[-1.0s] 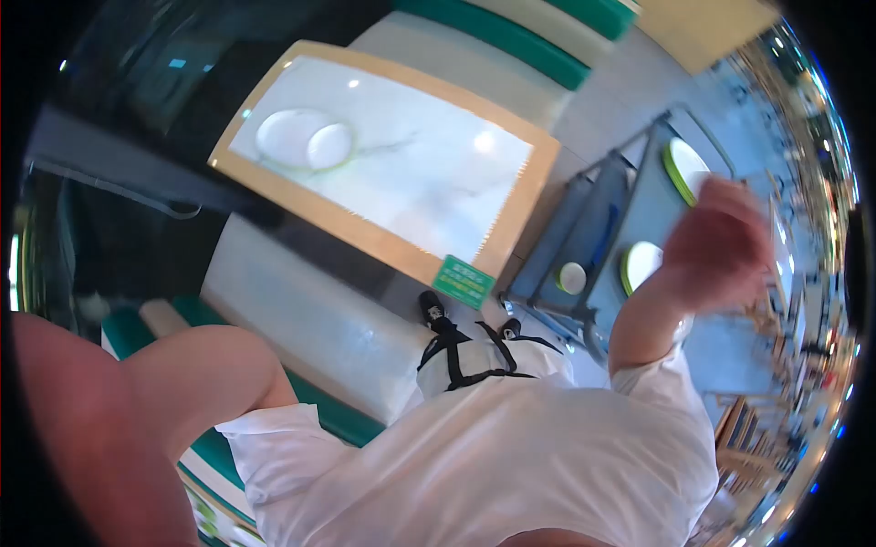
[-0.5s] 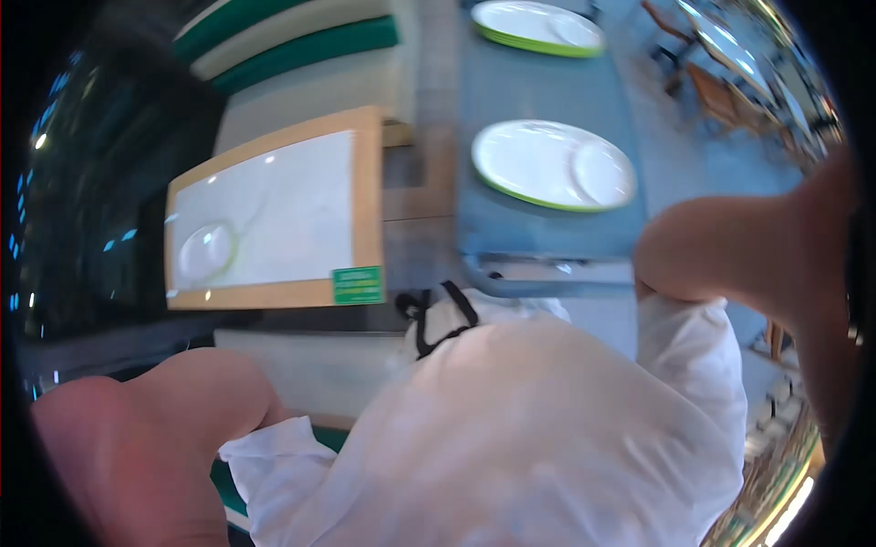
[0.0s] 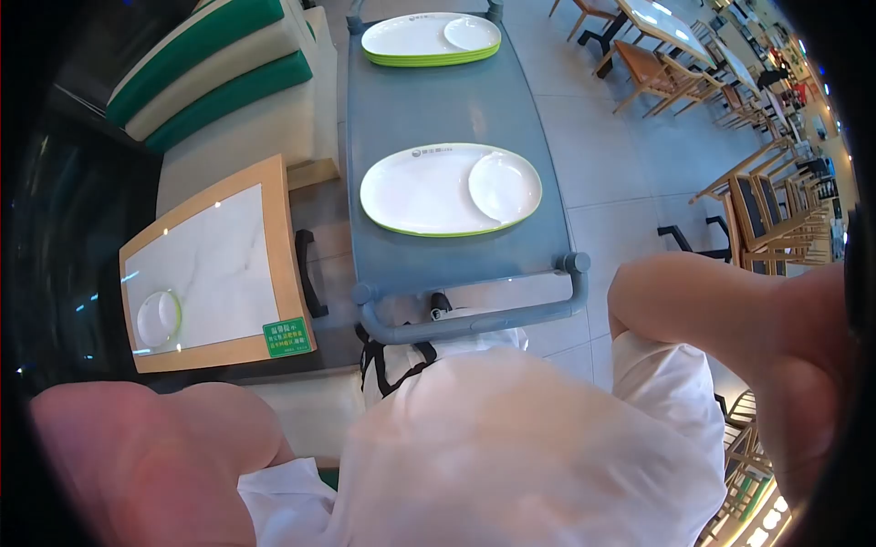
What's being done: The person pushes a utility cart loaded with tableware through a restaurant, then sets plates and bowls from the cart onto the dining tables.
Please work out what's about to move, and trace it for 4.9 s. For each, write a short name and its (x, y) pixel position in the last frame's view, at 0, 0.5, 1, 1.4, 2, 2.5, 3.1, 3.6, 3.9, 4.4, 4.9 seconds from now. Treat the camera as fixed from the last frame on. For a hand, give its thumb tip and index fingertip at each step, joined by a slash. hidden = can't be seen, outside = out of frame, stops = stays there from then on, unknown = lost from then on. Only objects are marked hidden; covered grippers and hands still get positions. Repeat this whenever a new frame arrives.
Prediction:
white and green oval plate: (450, 189) (450, 189) (447, 188) (438, 175) (230, 296) (239, 303) (242, 304) (243, 304) (231, 305) stops

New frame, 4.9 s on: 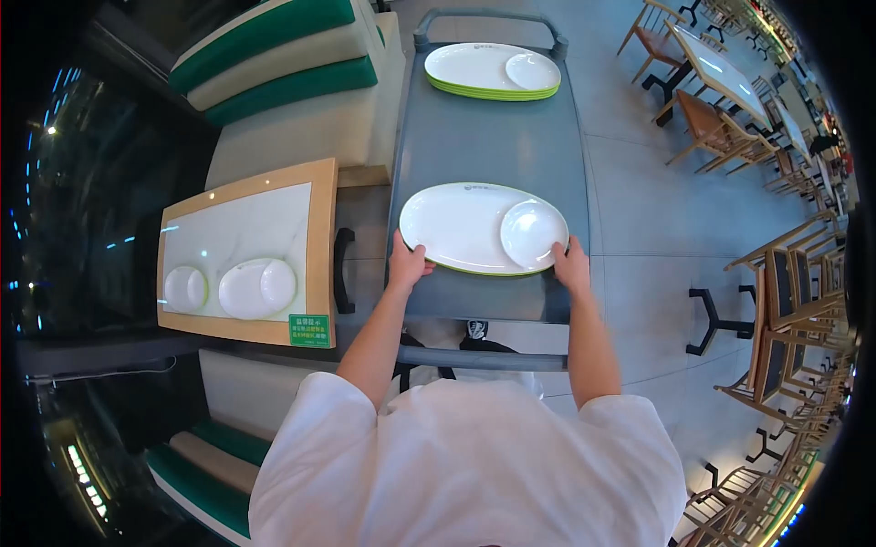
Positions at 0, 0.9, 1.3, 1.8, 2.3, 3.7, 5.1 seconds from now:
grey utility cart: (493, 153) (493, 153) (493, 153) (493, 153) (493, 153) (493, 153) (491, 190)
white and green oval plate: (483, 228) (265, 219) (233, 234) (219, 226) (191, 235) (254, 224) (226, 243)
left hand: (423, 244)/(409, 227) (234, 247)/(225, 235) (213, 260)/(207, 253) (207, 249)/(201, 246) (216, 310)/(216, 307) (282, 390)/(288, 389) (407, 349)/(409, 342)
right hand: (555, 243)/(565, 240) (326, 208)/(339, 204) (275, 222)/(285, 221) (259, 213)/(268, 212) (223, 224)/(235, 228) (319, 214)/(329, 223) (524, 332)/(536, 341)

